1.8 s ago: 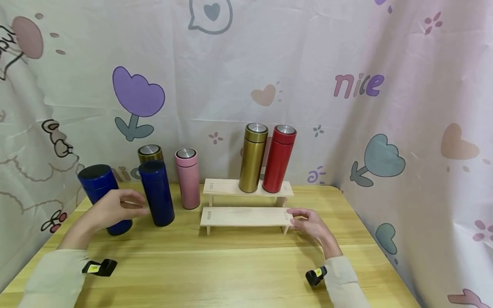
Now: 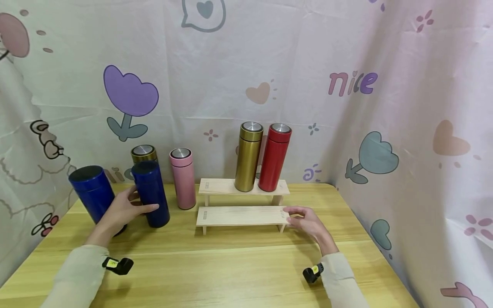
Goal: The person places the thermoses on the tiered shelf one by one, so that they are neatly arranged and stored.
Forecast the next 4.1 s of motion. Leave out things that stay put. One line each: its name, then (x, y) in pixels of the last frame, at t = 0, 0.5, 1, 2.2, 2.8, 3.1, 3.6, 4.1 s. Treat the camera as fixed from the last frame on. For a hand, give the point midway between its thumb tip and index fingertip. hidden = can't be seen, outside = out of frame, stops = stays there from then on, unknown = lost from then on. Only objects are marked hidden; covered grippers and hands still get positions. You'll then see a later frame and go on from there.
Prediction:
blue thermos: (151, 194) (152, 196) (156, 193) (175, 177) (182, 171) (189, 169) (192, 163) (199, 160)
left hand: (141, 194) (141, 195) (145, 194) (167, 179) (175, 172) (180, 171) (183, 165) (191, 161)

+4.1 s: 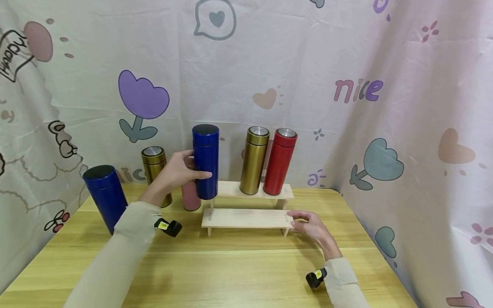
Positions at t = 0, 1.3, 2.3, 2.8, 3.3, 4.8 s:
blue thermos: (206, 162) (223, 160) stops
left hand: (198, 162) (215, 160) (218, 160) (218, 160) (212, 164) (136, 199)

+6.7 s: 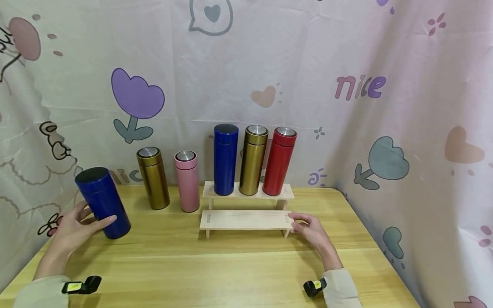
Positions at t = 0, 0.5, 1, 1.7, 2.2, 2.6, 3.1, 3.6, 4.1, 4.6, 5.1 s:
blue thermos: (104, 203) (104, 203) (103, 204) (105, 202) (108, 200) (112, 199) (119, 199) (132, 200) (149, 195) (166, 193) (179, 191)
left hand: (92, 206) (94, 206) (93, 208) (94, 206) (97, 204) (101, 202) (109, 203) (123, 203) (139, 197) (156, 195) (170, 195)

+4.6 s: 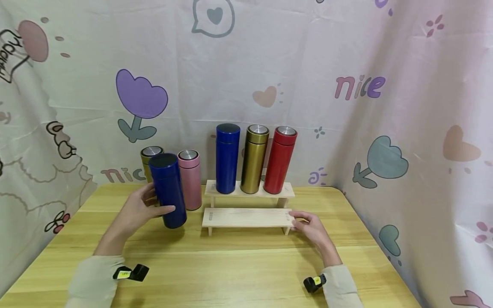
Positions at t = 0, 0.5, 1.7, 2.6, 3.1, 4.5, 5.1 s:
blue thermos: (169, 191) (182, 189) (206, 189) (216, 189) (223, 189) (249, 192) (261, 191)
left hand: (160, 193) (173, 193) (199, 194) (209, 193) (217, 193) (243, 196) (257, 195)

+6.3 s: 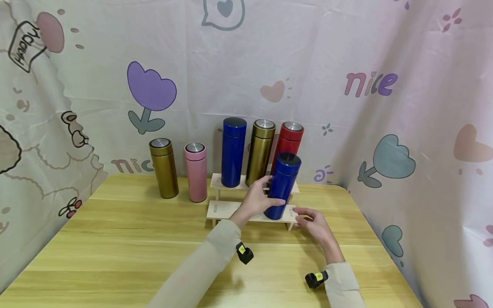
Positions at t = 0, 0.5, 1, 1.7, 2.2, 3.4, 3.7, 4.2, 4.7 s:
left hand: (276, 189) (278, 189) (279, 189) (279, 190) (279, 190) (275, 195) (265, 198) (241, 190) (208, 187)

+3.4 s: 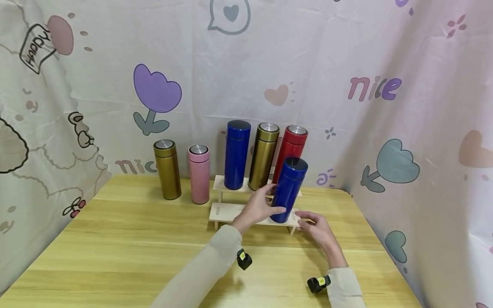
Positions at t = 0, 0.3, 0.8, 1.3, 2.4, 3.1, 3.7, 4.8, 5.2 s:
left hand: (278, 198) (268, 201) (244, 192) (212, 188) (191, 180) (191, 181) (188, 182) (189, 187) (192, 189)

